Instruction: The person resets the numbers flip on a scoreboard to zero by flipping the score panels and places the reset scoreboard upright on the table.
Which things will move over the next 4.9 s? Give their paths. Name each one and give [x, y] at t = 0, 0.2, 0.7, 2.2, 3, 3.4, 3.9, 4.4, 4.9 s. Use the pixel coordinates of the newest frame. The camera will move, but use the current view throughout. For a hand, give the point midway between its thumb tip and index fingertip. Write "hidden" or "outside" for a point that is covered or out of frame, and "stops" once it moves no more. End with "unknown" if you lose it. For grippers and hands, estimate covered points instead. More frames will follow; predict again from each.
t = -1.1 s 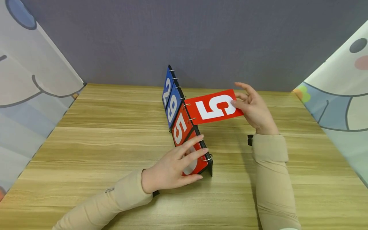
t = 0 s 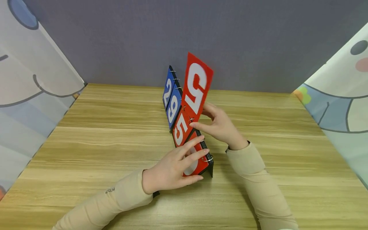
red 5/6 number card: [196, 88] [161, 104] [157, 119] [180, 127] stops
red 6/7 number card: hidden hidden hidden hidden hidden [203, 127] [211, 120] stops
right hand: [190, 115] [186, 121] [186, 123] [192, 110] [192, 113] [199, 112] [217, 115] [224, 106] [224, 108]

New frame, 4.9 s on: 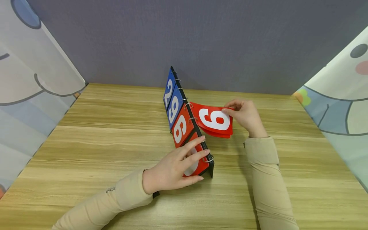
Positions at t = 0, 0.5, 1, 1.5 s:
red 6/7 number card: [213, 118] [215, 117] [221, 108] [221, 99]
right hand: [225, 109] [229, 106] [240, 90] [246, 84]

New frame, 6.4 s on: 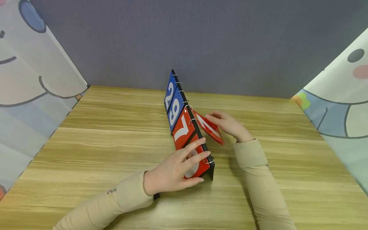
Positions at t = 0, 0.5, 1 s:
right hand: [206, 118] [216, 119] [219, 118]

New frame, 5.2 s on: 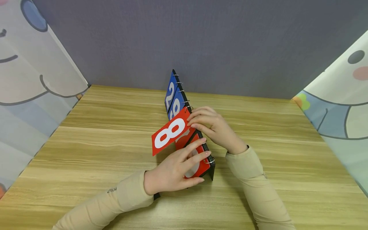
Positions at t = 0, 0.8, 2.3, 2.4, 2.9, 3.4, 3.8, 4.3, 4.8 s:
red 7/8 number card: [171, 132] [183, 130] stops
right hand: [189, 127] [194, 122] [193, 121] [193, 122] [196, 125] [212, 119] [216, 119] [217, 120] [218, 115]

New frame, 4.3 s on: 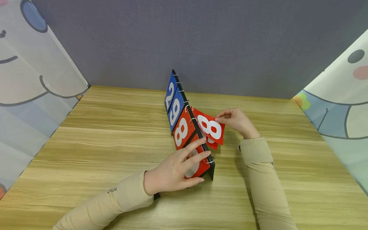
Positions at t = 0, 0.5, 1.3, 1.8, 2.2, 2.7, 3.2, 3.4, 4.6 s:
red 8/9 number card: [209, 126] [213, 122] [221, 106] [220, 97] [216, 93] [207, 89] [180, 97] [167, 110] [184, 131]
right hand: [217, 120] [218, 115] [248, 86] [233, 90] [216, 98] [198, 112] [193, 120] [190, 122] [190, 123]

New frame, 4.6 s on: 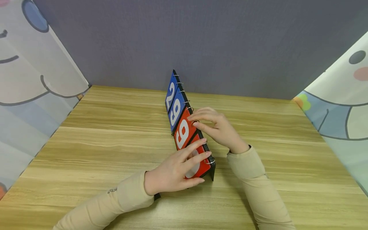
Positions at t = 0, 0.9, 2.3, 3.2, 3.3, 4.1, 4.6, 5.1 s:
red 9 number card: hidden hidden hidden [218, 121] [219, 122] [223, 110] [222, 103] [223, 104]
right hand: [191, 123] [195, 118] [199, 120] [225, 111] [228, 110] [245, 93] [243, 93] [243, 97]

